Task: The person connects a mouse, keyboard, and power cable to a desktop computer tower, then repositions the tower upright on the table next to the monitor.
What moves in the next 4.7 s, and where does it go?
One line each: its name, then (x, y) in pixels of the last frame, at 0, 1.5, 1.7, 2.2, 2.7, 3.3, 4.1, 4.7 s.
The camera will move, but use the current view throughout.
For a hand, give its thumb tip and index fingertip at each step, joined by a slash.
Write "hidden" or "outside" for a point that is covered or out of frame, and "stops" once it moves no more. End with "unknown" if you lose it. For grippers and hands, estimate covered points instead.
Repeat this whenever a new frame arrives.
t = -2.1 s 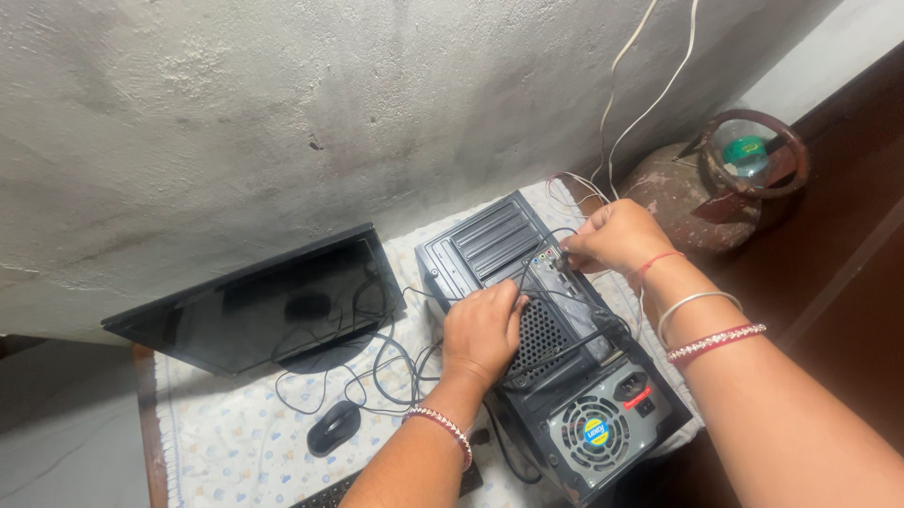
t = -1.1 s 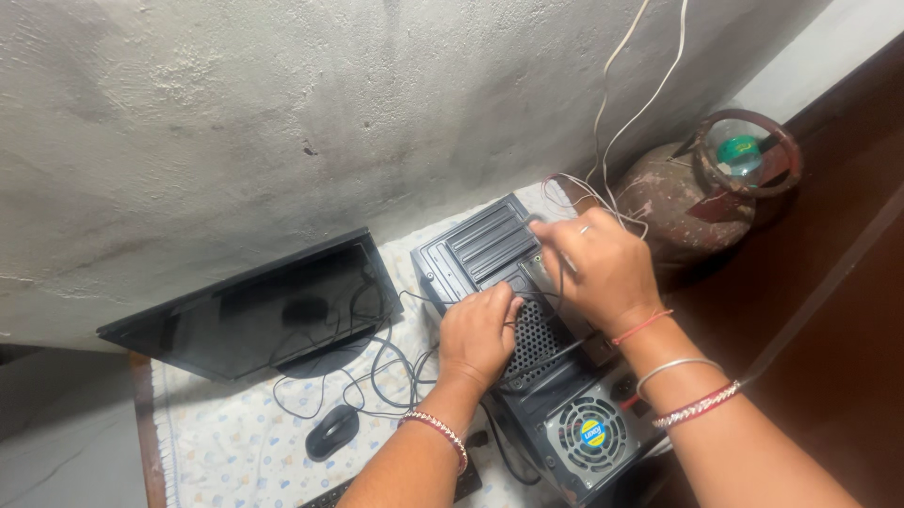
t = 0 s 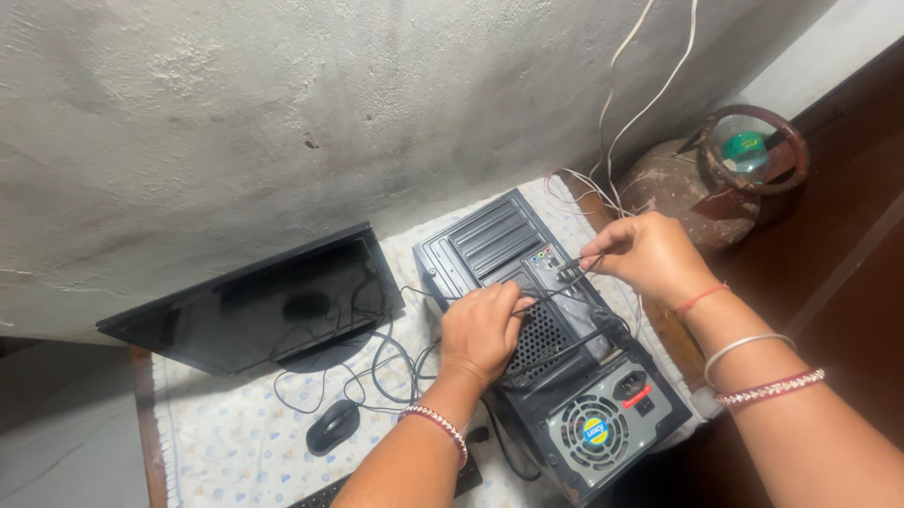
thin black keyboard USB cable: (565, 284) (545, 264) (546, 263) (546, 262) (547, 273) (547, 264) (561, 293) (552, 272)

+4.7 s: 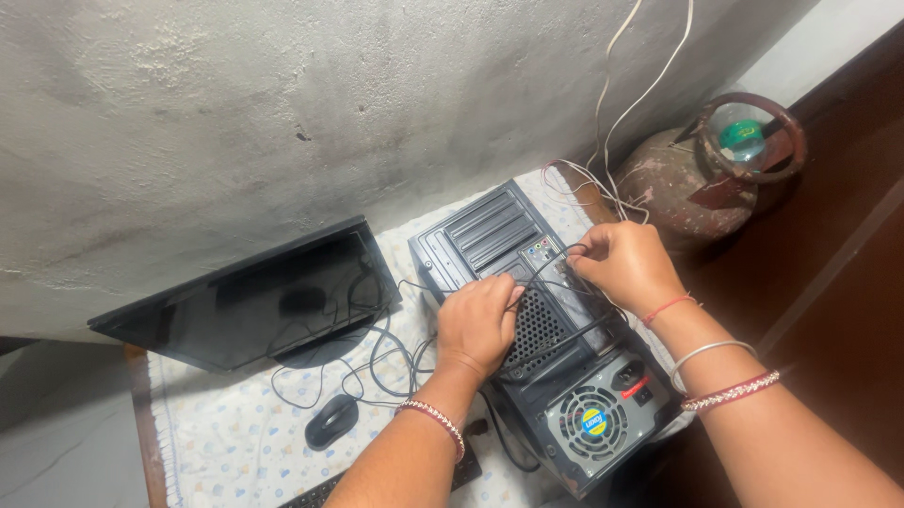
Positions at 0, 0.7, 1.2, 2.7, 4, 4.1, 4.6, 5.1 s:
thin black keyboard USB cable: (548, 262) (540, 251) (566, 262) (572, 279) (560, 270) (560, 269) (549, 266) (551, 270)
left hand: (518, 293)/(505, 297) (521, 290)/(507, 295) (521, 291)/(506, 297) (539, 305)/(514, 305) (536, 293)/(513, 304) stops
right hand: (576, 264)/(576, 256) (565, 257)/(569, 249) (586, 236)/(596, 162) (604, 274)/(602, 262) (599, 281)/(589, 268) (598, 282)/(588, 270) (589, 282)/(579, 271) (586, 285)/(579, 274)

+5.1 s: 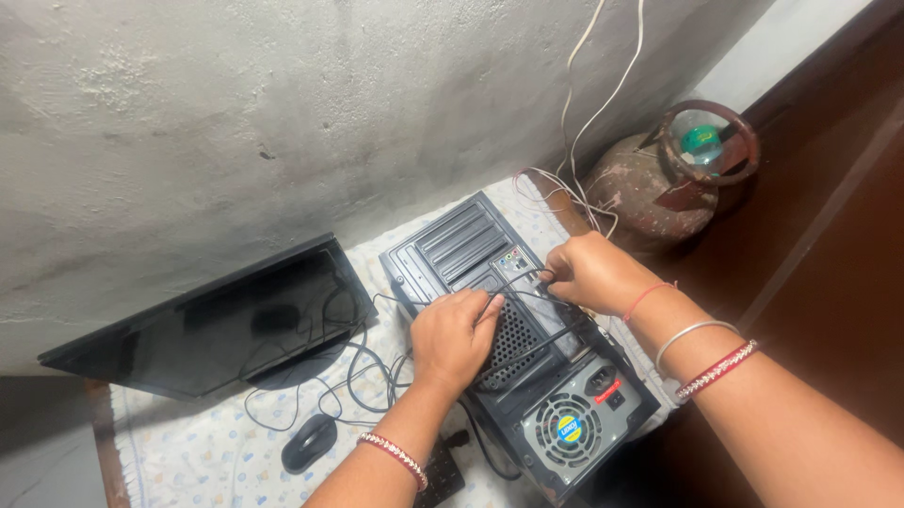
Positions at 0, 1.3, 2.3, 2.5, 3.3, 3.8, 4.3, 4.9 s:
thin black keyboard USB cable: (518, 277) (484, 298) stops
thick black power cable: (489, 460) (489, 460) (489, 460) (489, 460) (489, 460) (489, 460) (446, 405) (450, 398)
left hand: (500, 299)/(482, 311) (496, 312)/(483, 299) (522, 359)/(577, 301) (524, 354)/(573, 293) (427, 346)/(416, 279) (340, 384)/(357, 363) (364, 401)/(377, 386) (403, 410)/(407, 377)
right hand: (554, 289)/(548, 279) (621, 328)/(621, 277) (565, 416)/(599, 349) (550, 417)/(582, 346) (545, 403)/(586, 339) (437, 470)/(430, 462) (417, 446)/(411, 435) (421, 462)/(420, 435)

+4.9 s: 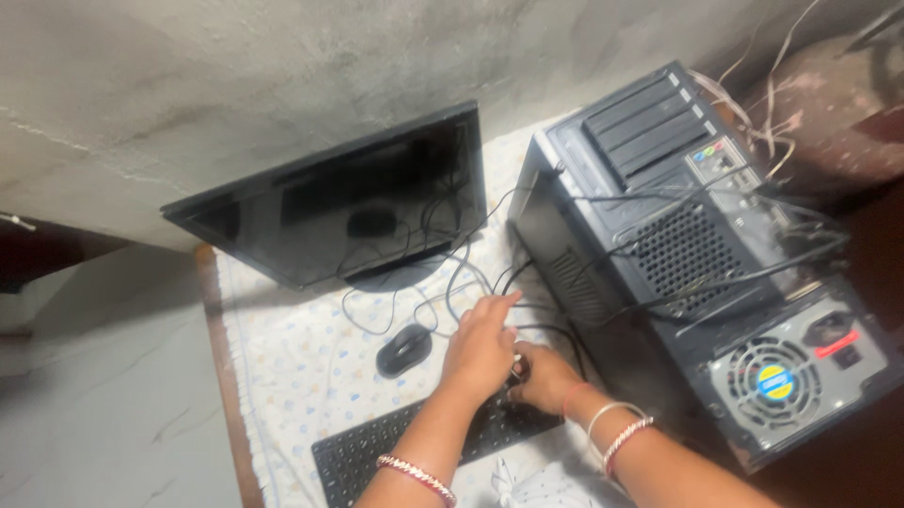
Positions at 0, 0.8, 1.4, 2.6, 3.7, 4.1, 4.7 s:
black computer tower: (699, 268) (699, 268) (699, 268) (654, 262) (649, 265) (640, 275) (675, 290)
thick black power cable: (544, 332) (525, 291) (525, 294) (503, 243) (487, 248) (460, 182) (537, 164)
left hand: (511, 333)/(518, 299) (516, 307)/(507, 293) (503, 293)/(520, 281) (507, 254)/(488, 245) (528, 250)/(495, 252) (478, 181)/(471, 198) (542, 172)/(524, 170)
right hand: (511, 392)/(509, 365) (515, 302)/(510, 286) (531, 307)/(515, 284) (523, 173)/(544, 114) (597, 112)/(603, 115) (611, 140)/(612, 137) (646, 163)/(651, 155)

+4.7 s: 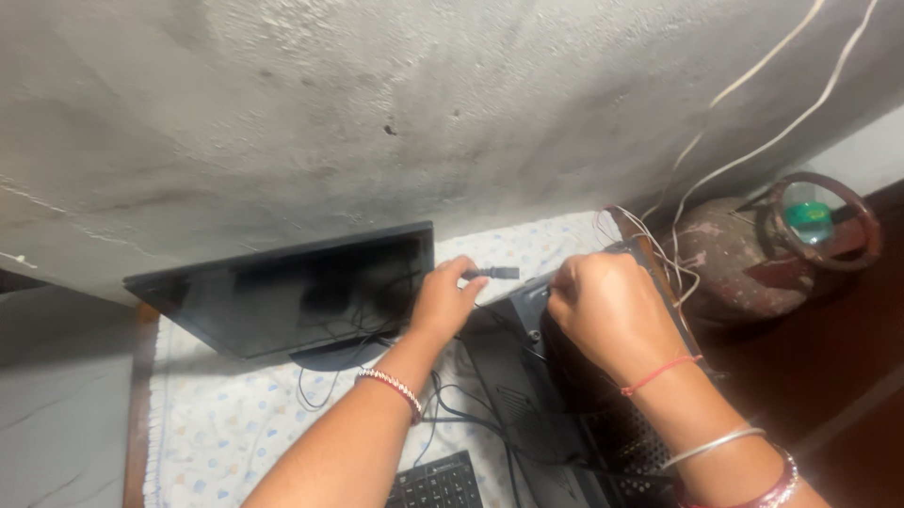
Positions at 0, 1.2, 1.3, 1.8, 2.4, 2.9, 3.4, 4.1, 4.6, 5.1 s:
black computer tower: (579, 402) (580, 381) (577, 379) (565, 362) (556, 361) stops
thick black power cable: (483, 274) (573, 129) (575, 128) (590, 137) (654, 141) (745, 117) (605, 179) (567, 179) (541, 193) (563, 184)
thin black mouse cable: (492, 313) (492, 313) (492, 313) (492, 313) (492, 313) (492, 313) (606, 186) (569, 176) (536, 178) (500, 171)
left hand: (488, 279)/(474, 274) (616, 90)/(617, 84) (618, 88)/(619, 83) (618, 105)/(628, 103) (709, 114)/(741, 94) (586, 213)/(571, 211) (590, 213)/(588, 201) (553, 187)/(551, 183) (532, 167)/(531, 178) (487, 155)/(491, 161)
right hand: (560, 295)/(565, 288) (479, 298)/(484, 297) (479, 290)/(485, 289) (532, 242)/(537, 236) (662, 150)/(667, 142) (715, 98)/(706, 93) (629, 145)/(611, 135) (566, 170)/(561, 146) (517, 209)/(546, 180) (593, 170)/(568, 173)

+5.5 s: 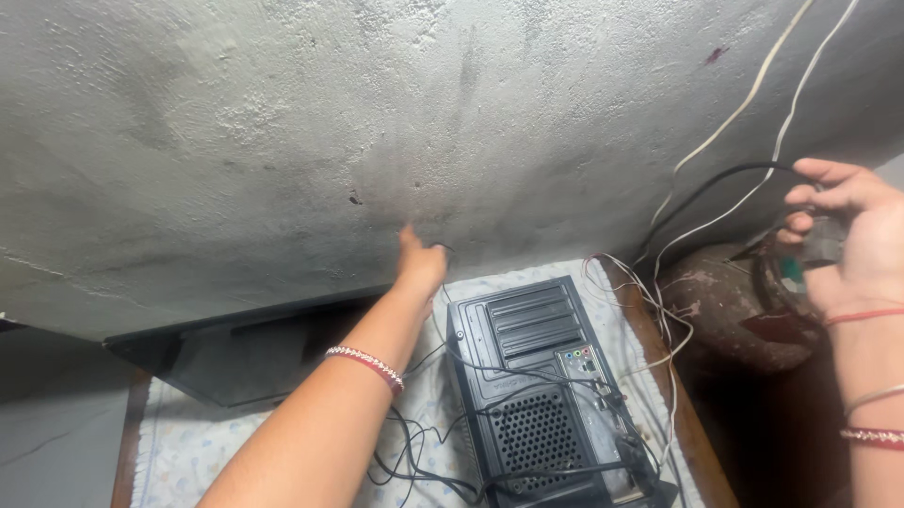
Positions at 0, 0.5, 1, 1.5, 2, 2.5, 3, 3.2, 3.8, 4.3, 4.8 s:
thick black power cable: (756, 167) (645, 244) (637, 307) (618, 351) (628, 356) (598, 347) (593, 342) (595, 346) (613, 376) (553, 368) (520, 354)
thin black mouse cable: (444, 257) (442, 308) stops
left hand: (434, 249)/(410, 226) (501, 301)/(507, 279) (492, 394)/(485, 390) (603, 405)/(609, 342) (639, 399)/(631, 352) (638, 353)/(587, 340) (639, 348)/(577, 339) (643, 354)/(584, 343) (652, 389)/(597, 364) (583, 385)/(547, 361) (539, 371)/(511, 350)
right hand: (815, 187)/(795, 163) (691, 244)/(666, 211) (676, 311)/(657, 275) (660, 359)/(636, 322) (662, 383)/(649, 343) (609, 440)/(617, 375) (592, 436)/(594, 358) (612, 436)/(621, 367) (788, 475)/(758, 415) outside/(660, 479) (618, 432)/(605, 376)

